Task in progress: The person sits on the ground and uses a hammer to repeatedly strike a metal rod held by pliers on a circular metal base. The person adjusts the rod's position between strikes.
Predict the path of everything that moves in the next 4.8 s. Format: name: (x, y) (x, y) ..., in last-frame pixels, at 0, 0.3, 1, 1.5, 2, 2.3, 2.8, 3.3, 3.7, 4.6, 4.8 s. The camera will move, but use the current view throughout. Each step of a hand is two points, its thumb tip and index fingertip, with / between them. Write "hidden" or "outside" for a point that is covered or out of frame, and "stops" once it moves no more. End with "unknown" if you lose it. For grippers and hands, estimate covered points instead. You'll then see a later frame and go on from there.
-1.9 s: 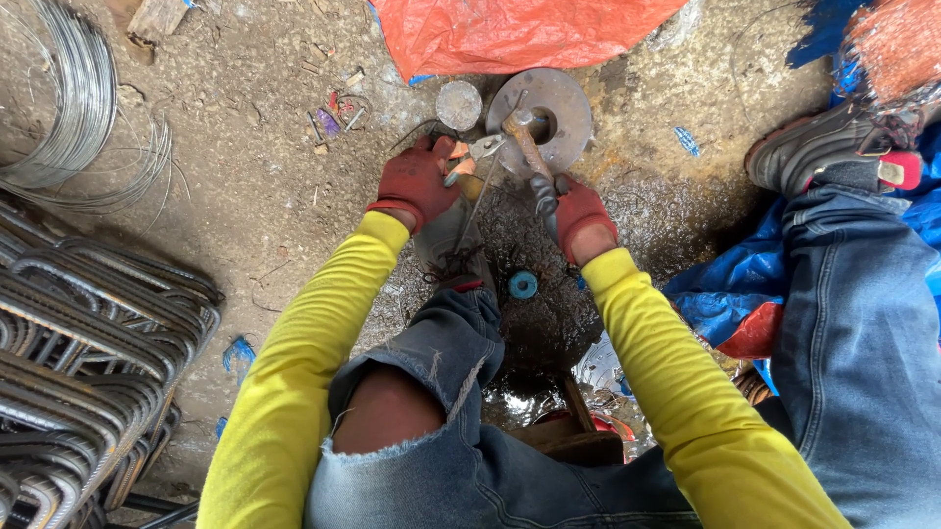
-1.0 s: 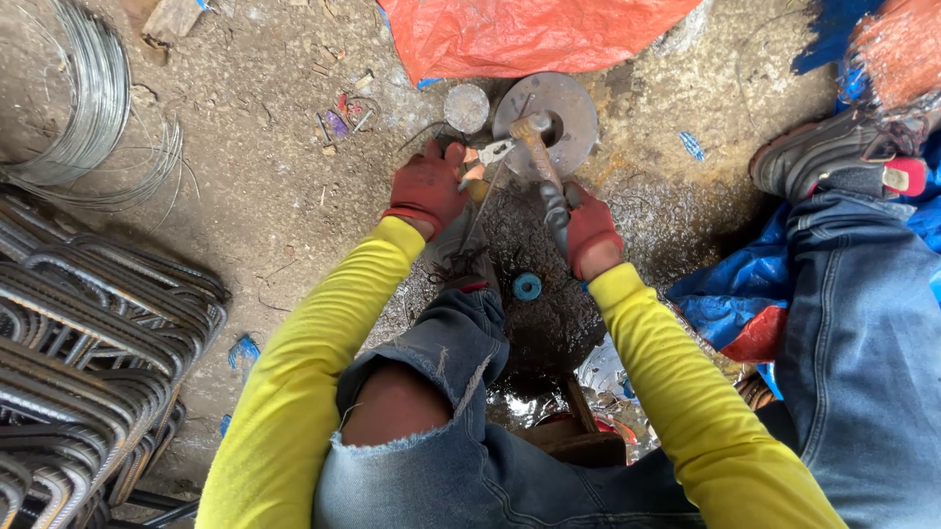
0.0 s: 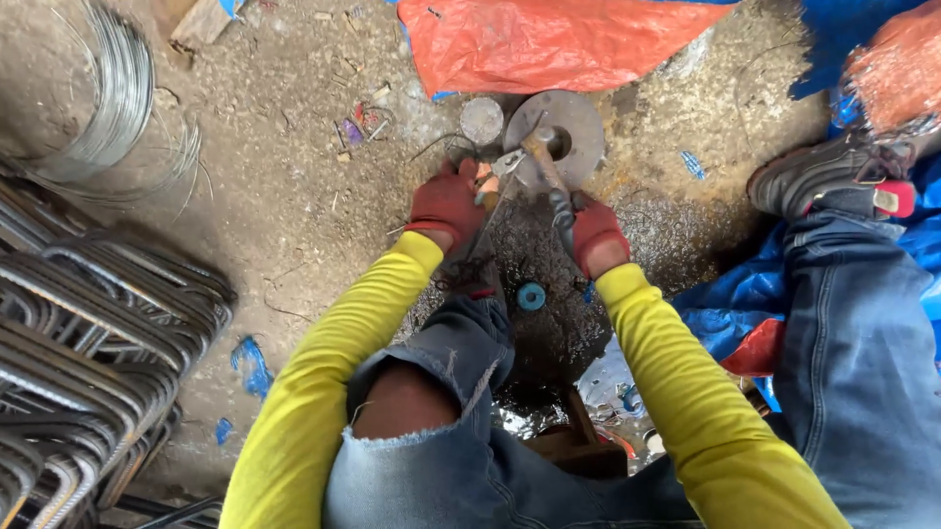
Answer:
hammer: (550, 172) (551, 176) (549, 171) (549, 171) (550, 171) (556, 180) (548, 193) (553, 170) stops
right hand: (557, 200)/(563, 208) (544, 199)/(548, 209) (542, 197)/(546, 208) (543, 196)/(547, 210) (545, 195)/(549, 212) (555, 214)/(556, 221) (558, 229)/(560, 227) (558, 204)/(562, 211) stops

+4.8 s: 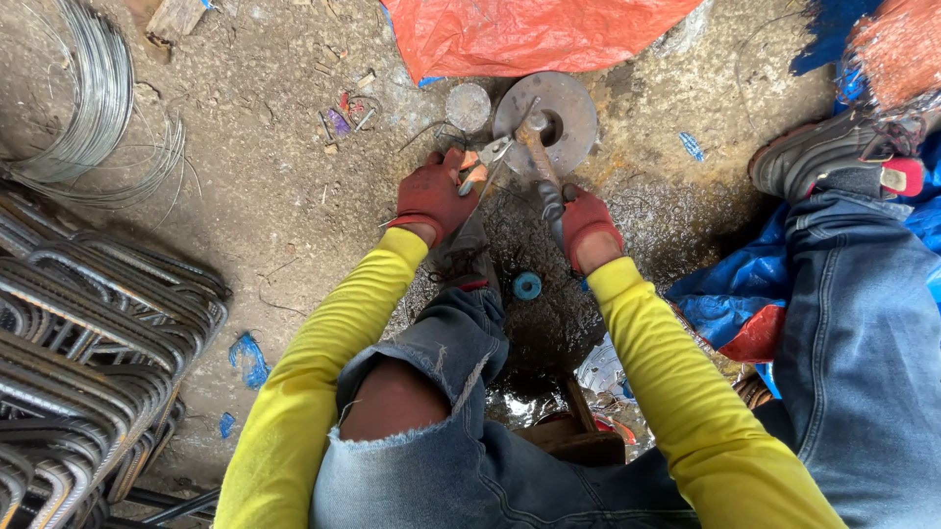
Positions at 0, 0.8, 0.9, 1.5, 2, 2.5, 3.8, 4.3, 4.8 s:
right hand: (552, 190)/(555, 202) (543, 194)/(547, 203) (545, 202)/(548, 209) (543, 219)/(552, 205) (549, 191)/(551, 194) (541, 192)/(544, 199) (543, 190)/(545, 199) (554, 211)/(560, 212) (548, 199)/(554, 207)

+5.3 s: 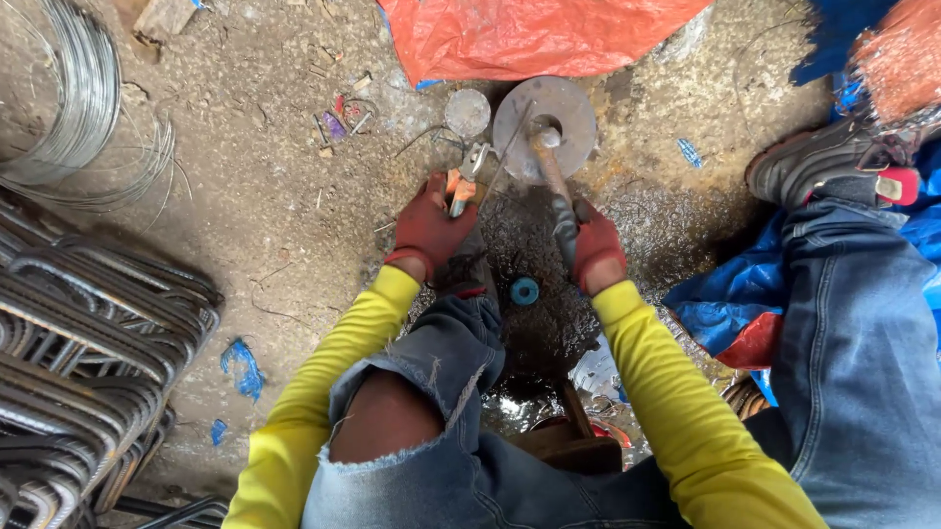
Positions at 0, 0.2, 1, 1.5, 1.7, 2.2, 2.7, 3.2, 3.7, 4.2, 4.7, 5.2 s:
hammer: (553, 175) (577, 213) (578, 210) (540, 189) (549, 181) (543, 173) (551, 177) (544, 170) (541, 169) (542, 177) (544, 160) (538, 149)
orange-handled pliers: (465, 179) (464, 199) (491, 212) (506, 220) (509, 218) (508, 215) (493, 217) (492, 215) (494, 212) (491, 214) (487, 207) (484, 207)
left hand: (473, 210)/(450, 184) (473, 224)/(449, 200) (487, 238)/(472, 218) (495, 246)/(481, 222) (495, 244)/(483, 216) (495, 245)/(481, 219) (475, 241)/(469, 210) (476, 239)/(468, 208) (474, 237)/(467, 208) (472, 236)/(466, 209) (475, 235)/(465, 209) (479, 228)/(468, 204)
right hand: (551, 213)/(555, 213) (571, 240)/(574, 245) (570, 230)/(565, 247) (552, 215)/(558, 217) (555, 220)/(554, 216) (554, 207)/(564, 203) (555, 215)/(556, 216) (555, 196)/(558, 204) (555, 201)/(561, 196) (554, 204)/(562, 201) (561, 185)/(568, 183) (575, 169)/(563, 169)

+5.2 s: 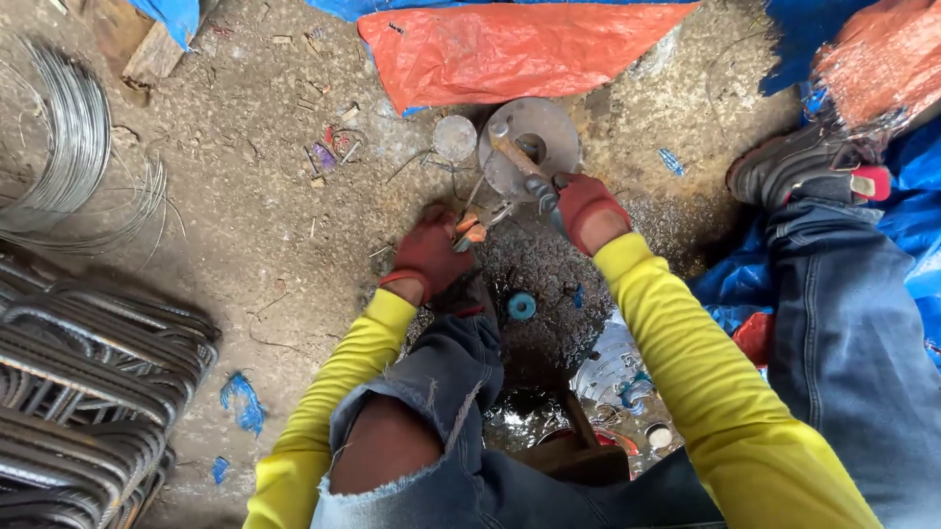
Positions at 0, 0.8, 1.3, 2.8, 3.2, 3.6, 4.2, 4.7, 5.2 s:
hammer: (525, 166) (560, 167) (567, 191) (577, 197) stops
orange-handled pliers: (476, 226) (462, 210) (454, 212) (466, 201) (454, 194) (456, 195) (460, 181) stops
thin metal rod: (481, 178) (482, 194) (480, 217) (489, 206) (484, 204) (482, 205) (481, 192) stops
left hand: (473, 247)/(460, 224) (467, 238)/(460, 236) (463, 245)/(475, 228) (485, 229)/(469, 217) (469, 225)/(454, 211) (466, 227)/(456, 215) (453, 203)/(444, 180) stops
right hand: (562, 184)/(550, 184) (555, 206)/(560, 203) (562, 218)/(577, 213) (492, 197)/(487, 188) (483, 196)/(480, 189) stops

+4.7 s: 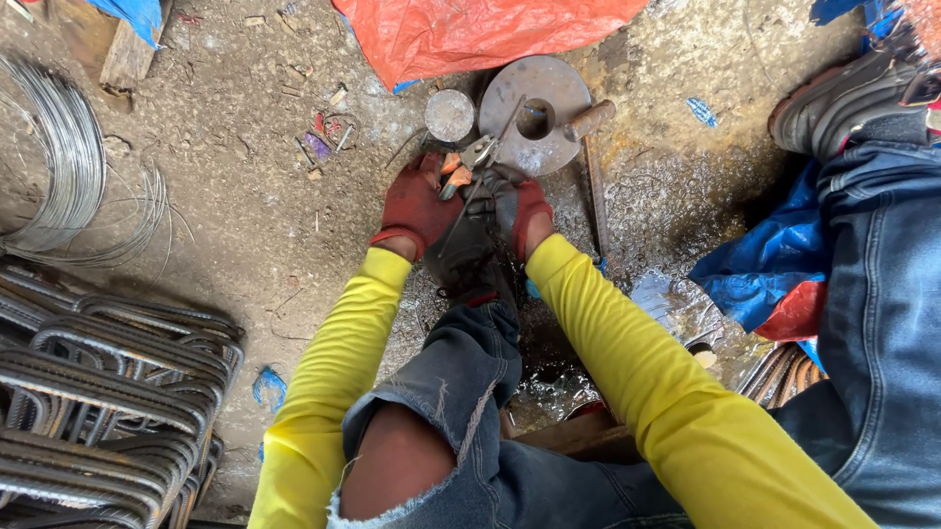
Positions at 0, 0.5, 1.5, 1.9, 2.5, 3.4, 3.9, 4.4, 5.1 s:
hammer: (593, 166) (593, 166) (593, 166) (593, 166) (593, 166) (593, 166) (593, 166) (594, 170) (528, 186)
right hand: (489, 172)/(487, 167) (487, 175)/(484, 170) (483, 175)/(479, 171) (485, 175)/(480, 170) (488, 177)/(483, 174) (484, 177)/(480, 172) (485, 179)/(483, 174) (586, 216)/(610, 187) (538, 231)/(548, 243)

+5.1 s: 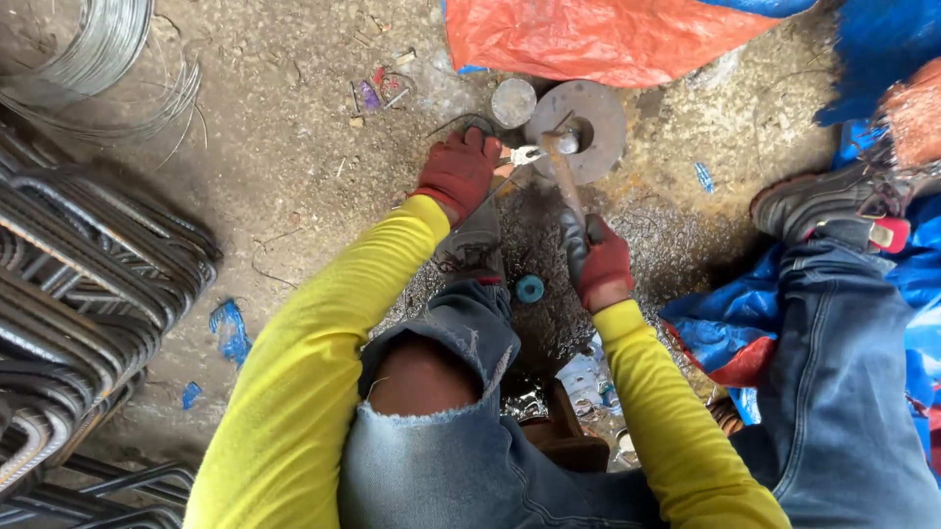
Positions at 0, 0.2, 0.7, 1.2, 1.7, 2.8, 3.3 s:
hammer: (565, 181) (607, 208) (580, 170) (566, 170) stops
right hand: (565, 221)/(568, 236) (571, 225)/(575, 247) (575, 201)/(578, 216) (561, 211)/(562, 214) (563, 212)/(564, 216) (565, 214)/(562, 221) (569, 215)/(565, 224)

